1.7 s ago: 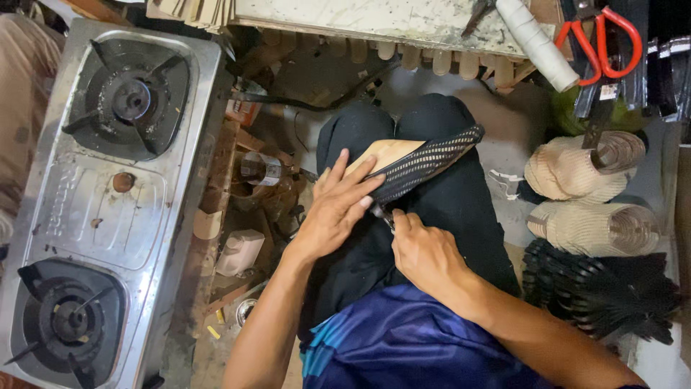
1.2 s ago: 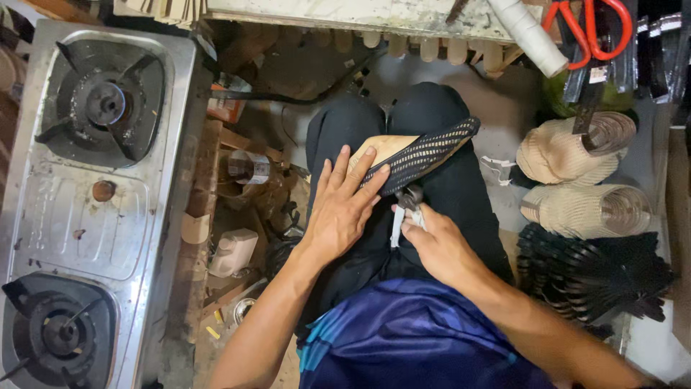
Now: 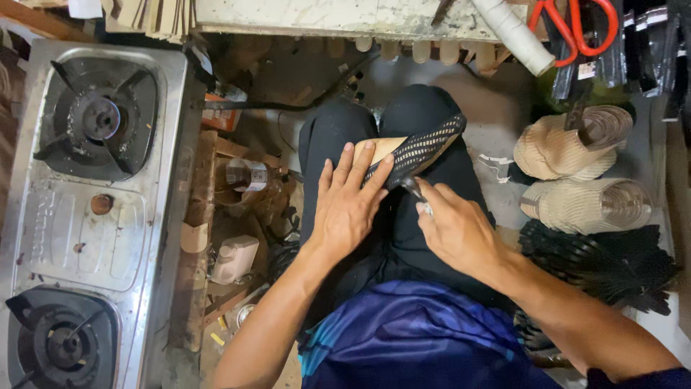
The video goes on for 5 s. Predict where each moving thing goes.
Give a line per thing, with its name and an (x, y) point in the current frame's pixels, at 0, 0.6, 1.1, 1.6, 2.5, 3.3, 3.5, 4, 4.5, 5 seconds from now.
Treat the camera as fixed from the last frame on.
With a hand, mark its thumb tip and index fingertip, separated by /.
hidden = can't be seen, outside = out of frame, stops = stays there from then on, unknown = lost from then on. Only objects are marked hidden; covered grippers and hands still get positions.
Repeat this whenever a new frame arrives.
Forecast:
black mesh shoe on a wooden last: (399, 155) (400, 156) (401, 160) (389, 156) (386, 147) (384, 143) (390, 144) stops
white-handled pincers: (419, 198) (426, 195) (456, 196) (422, 164) outside outside stops
hammer with white-wrapped handle: (506, 26) (506, 26) (506, 26) (506, 26) (506, 26) (492, 148) (398, 194) (424, 207) (467, 194) (403, 192)
left hand: (383, 195)/(389, 157) (393, 180)/(396, 140) (385, 177)/(389, 130) (360, 212)/(338, 158) (354, 190)/(343, 156) (358, 190)/(331, 135) (355, 191)/(332, 138) (360, 196)/(333, 149) stops
right hand: (422, 211)/(416, 180) (432, 210)/(432, 191) (427, 196)/(441, 186) (416, 173)/(424, 171) outside (463, 179)/(469, 139) (395, 218)/(401, 192) (409, 229)/(405, 208) (410, 212)/(410, 201) (401, 222)/(403, 199)

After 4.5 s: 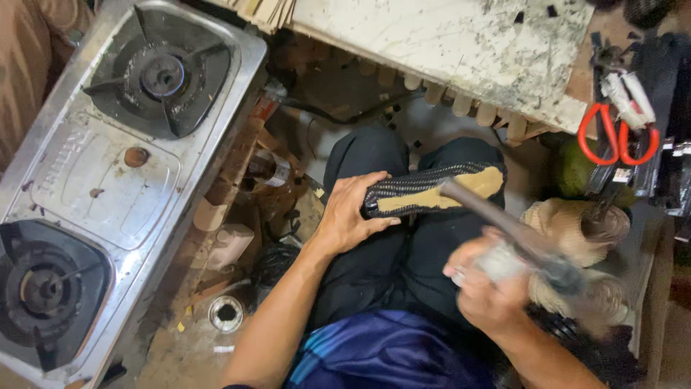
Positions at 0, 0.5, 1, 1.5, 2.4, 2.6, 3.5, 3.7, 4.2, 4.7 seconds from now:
black mesh shoe on a wooden last: (432, 192) (435, 190) (431, 192) (444, 191) (449, 193) (446, 195) (370, 177) (368, 184) (373, 196) (405, 243)
hammer with white-wrapped handle: (507, 255) (445, 235) (510, 284) (576, 299) (591, 251) (545, 239) (455, 277) (452, 280) (483, 304) (578, 145)
left hand: (395, 225)/(383, 173) (395, 223)/(384, 172) (391, 226)/(381, 176) (407, 199)/(419, 163) (408, 200)/(423, 168) (411, 209)/(424, 168) (336, 166)/(384, 169) (333, 168)/(387, 177) (341, 182)/(391, 191) (376, 220)/(426, 240)
right hand: (448, 255)/(449, 244) (435, 262)/(443, 241) (462, 278)/(466, 263) (516, 285)/(522, 259) (528, 247)/(534, 233) (516, 262)/(515, 256) (439, 294)/(447, 282) (437, 293)/(445, 279) (457, 319)/(463, 302) (538, 149)/(573, 121)

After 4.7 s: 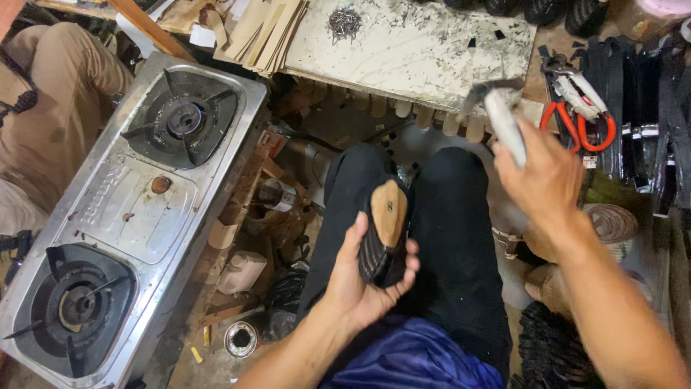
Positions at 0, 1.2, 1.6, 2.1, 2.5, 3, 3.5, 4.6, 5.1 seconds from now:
black mesh shoe on a wooden last: (384, 232) (407, 266) (398, 295) (411, 306) (401, 293) (403, 257) (394, 243) (443, 283) (450, 296)
hammer with white-wrapped handle: (504, 124) (527, 110) stops
left hand: (357, 214)/(403, 229) (367, 266)/(382, 235) (378, 338)/(384, 238) (401, 356)/(405, 251) (391, 315)/(410, 253) (389, 261)/(396, 230) (389, 251)/(390, 222) (447, 303)/(436, 260) (452, 315)/(441, 246)
right hand: (494, 142)/(518, 114) (400, 296)/(419, 226) (393, 330)/(408, 255) (406, 343)/(426, 294) (398, 331)/(416, 284) (417, 278)/(425, 240) (417, 271)/(422, 250) (464, 320)/(472, 303) (483, 337)/(486, 320)

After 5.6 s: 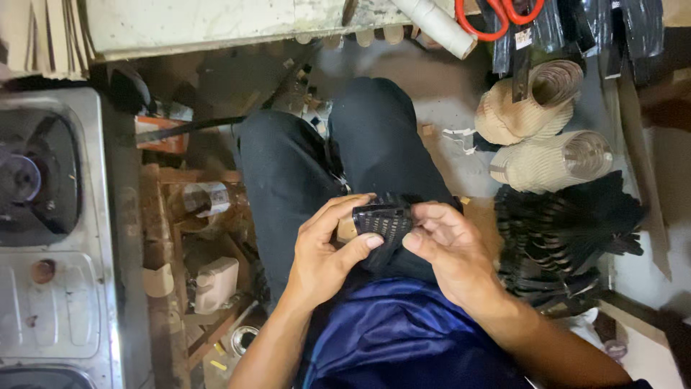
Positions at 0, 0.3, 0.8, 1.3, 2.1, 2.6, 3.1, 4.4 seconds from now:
black mesh shoe on a wooden last: (378, 227) (378, 226) (374, 219) (374, 219) (380, 226) (359, 163) (329, 168) (360, 163)
white-handled pincers: hidden hidden hidden hidden outside outside hidden (423, 181)
left hand: (379, 241)/(368, 201) (379, 237)/(371, 200) (371, 215)/(369, 187) (369, 209)/(365, 184) (375, 222)/(371, 188) (368, 210)/(355, 138) (345, 178)/(338, 125) (357, 189)/(358, 133)
right hand: (411, 240)/(414, 225) (411, 238)/(412, 235) (407, 230)/(410, 227) (403, 232)/(411, 226) (443, 200)/(430, 196) outside unknown

